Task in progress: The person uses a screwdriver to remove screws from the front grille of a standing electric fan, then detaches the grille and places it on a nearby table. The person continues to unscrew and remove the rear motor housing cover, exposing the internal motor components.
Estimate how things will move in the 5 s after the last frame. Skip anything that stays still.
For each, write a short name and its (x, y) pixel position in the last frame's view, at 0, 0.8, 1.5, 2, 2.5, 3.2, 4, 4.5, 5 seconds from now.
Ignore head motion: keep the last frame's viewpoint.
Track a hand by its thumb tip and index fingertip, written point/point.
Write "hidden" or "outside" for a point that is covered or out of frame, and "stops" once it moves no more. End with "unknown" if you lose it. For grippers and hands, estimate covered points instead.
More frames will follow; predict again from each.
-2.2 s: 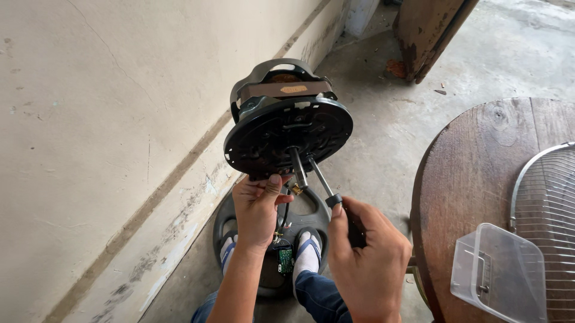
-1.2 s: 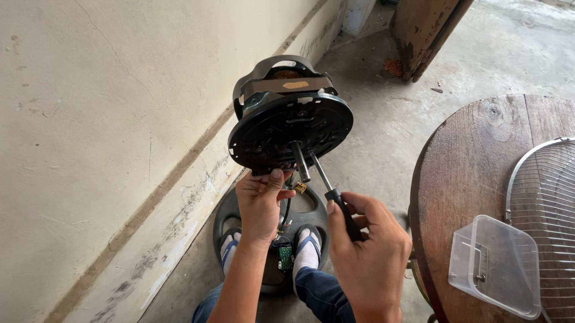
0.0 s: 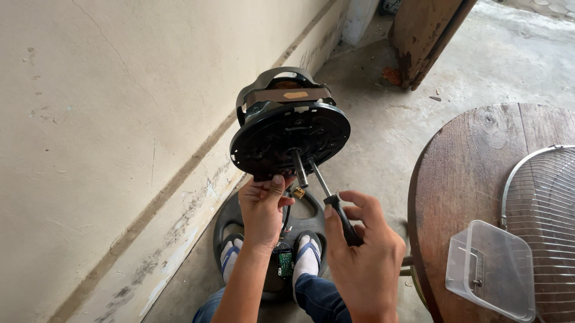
right hand: (333, 209)/(343, 197) (331, 212)/(340, 199) (332, 215)/(343, 204) (325, 213)/(337, 202) (330, 211)/(344, 205) (334, 210)/(344, 199) (336, 211)/(344, 203) (340, 210)/(342, 206) (332, 209)/(337, 214)

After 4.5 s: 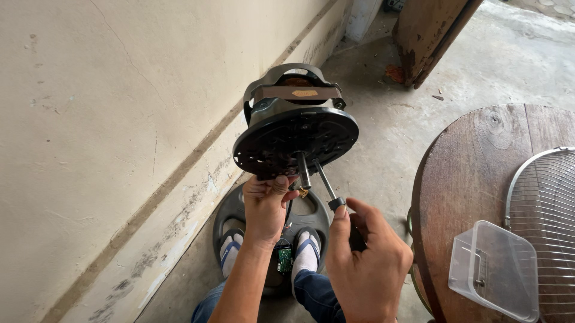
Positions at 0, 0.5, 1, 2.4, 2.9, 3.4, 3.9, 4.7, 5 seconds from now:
right hand: (344, 210)/(347, 206) (336, 208)/(341, 213) (337, 214)/(339, 219) (333, 214)/(341, 217) (335, 213)/(346, 211) (339, 212)/(352, 203) (338, 212)/(351, 204) (338, 216)/(345, 210) (327, 215)/(343, 201)

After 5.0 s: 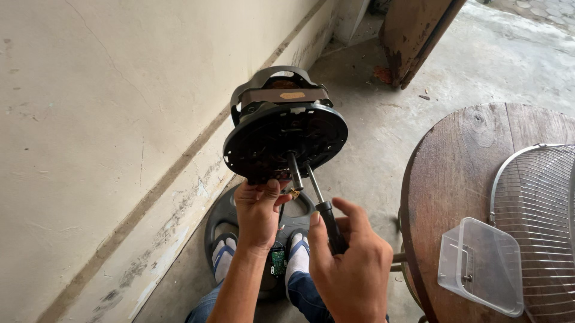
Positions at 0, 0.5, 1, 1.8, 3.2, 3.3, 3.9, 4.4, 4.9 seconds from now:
black-handled screwdriver: (325, 211) (330, 208) (332, 210) (341, 216) (304, 276) (302, 277) (309, 269) (308, 264) hidden
round black perforated motor cover plate: (286, 144) (293, 141) (294, 144) (296, 151) (260, 224) (261, 226) (264, 222) (266, 220) (271, 221)
left hand: (277, 180)/(281, 177) (279, 179)/(281, 174) (281, 180)/(284, 176) (285, 187)/(288, 181) (266, 270)/(268, 268) (266, 270)/(267, 266) (266, 266)/(269, 263) (269, 265)/(271, 263) (272, 267)/(275, 263)
right hand: (320, 217)/(335, 202) (327, 216)/(338, 206) (332, 216)/(340, 206) (334, 220)/(347, 215) (298, 283)/(310, 280) (298, 282)/(309, 282) (299, 272)/(308, 268) (304, 273)/(308, 253) (305, 274)/(290, 230)

